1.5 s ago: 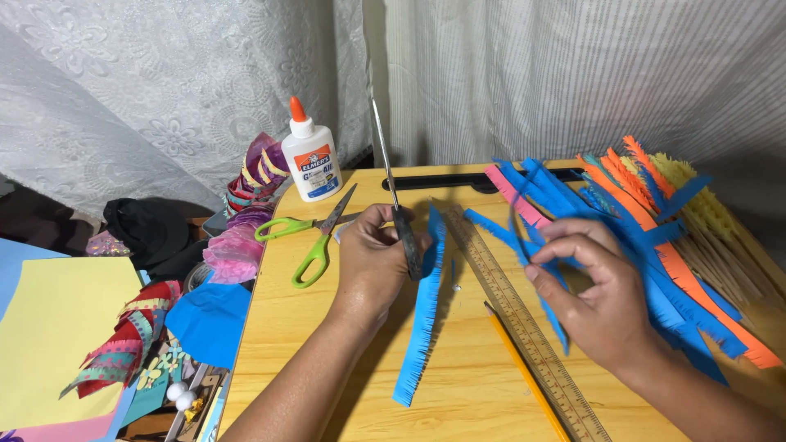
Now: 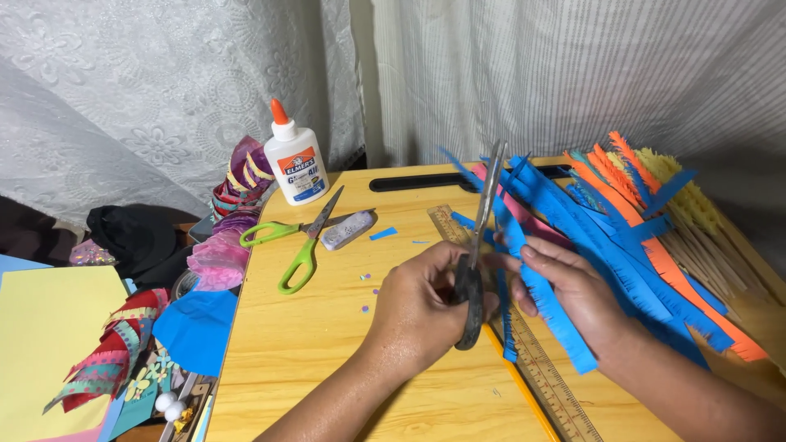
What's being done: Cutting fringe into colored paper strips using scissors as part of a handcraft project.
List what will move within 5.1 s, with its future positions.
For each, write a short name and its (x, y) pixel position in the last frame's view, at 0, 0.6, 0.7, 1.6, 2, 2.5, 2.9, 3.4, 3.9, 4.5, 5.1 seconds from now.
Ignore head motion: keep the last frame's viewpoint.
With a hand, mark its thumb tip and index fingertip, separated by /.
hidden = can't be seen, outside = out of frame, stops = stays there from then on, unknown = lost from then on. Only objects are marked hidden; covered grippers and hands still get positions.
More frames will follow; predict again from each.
black-handled scissors: (475, 252) (487, 265) (462, 252) (431, 318) (445, 322) (447, 325) (436, 316) (428, 311) stops
blue fringed paper strip: (538, 280) (503, 290) (481, 271) (538, 259) (533, 239) (534, 238) (498, 226) (490, 228) stops
left hand: (494, 303)/(480, 285) (511, 309)/(493, 287) (492, 287)/(473, 270) (399, 336)/(404, 326) (404, 346)/(411, 328) (412, 350)/(421, 324) (406, 340)/(408, 320) (397, 339)/(407, 309) (399, 332)/(396, 321) (394, 333)/(392, 317) (393, 333)/(393, 318)
right hand: (522, 252)/(497, 239) (518, 263)/(490, 220) (514, 269)/(485, 249) (538, 273)/(546, 281) (539, 284)/(544, 292) (534, 286)/(534, 288) (500, 273)/(505, 277) stops

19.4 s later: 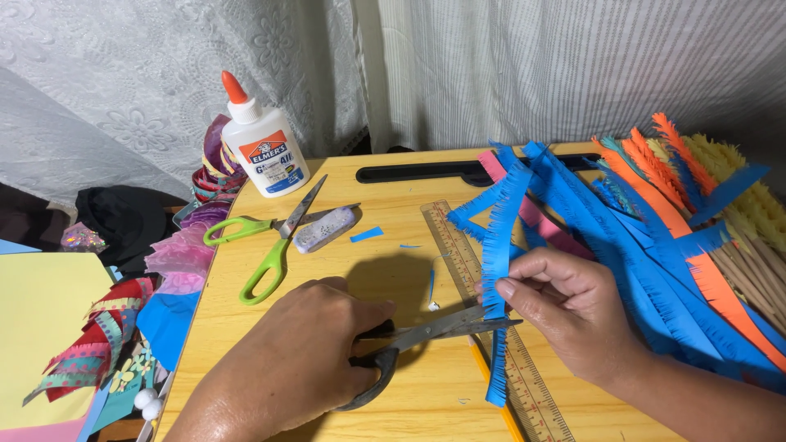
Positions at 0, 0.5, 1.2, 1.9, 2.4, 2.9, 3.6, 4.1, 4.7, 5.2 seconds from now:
left hand: (368, 367)/(355, 354) (366, 366)/(362, 345) (368, 361)/(360, 346) (366, 352)/(357, 346) (370, 349)/(364, 343) (365, 361)/(362, 351) stops

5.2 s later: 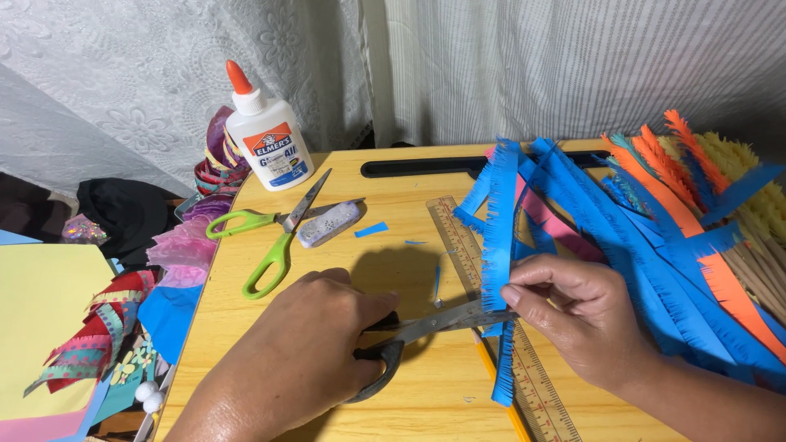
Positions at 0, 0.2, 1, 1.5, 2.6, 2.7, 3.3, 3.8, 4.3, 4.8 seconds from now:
black-handled scissors: (413, 329) (413, 330) (411, 330) (409, 330) (415, 351) (415, 351) (413, 336) stops
blue fringed paper strip: (497, 237) (498, 238) (495, 239) (492, 240) (491, 257) (494, 260) (501, 263) (497, 266) stops
left hand: (371, 362)/(363, 345) (372, 361)/(363, 344) (372, 356)/(365, 344) (372, 357)/(371, 340) (374, 380)/(374, 356) (374, 381)/(373, 358) (368, 370)/(362, 348) stops

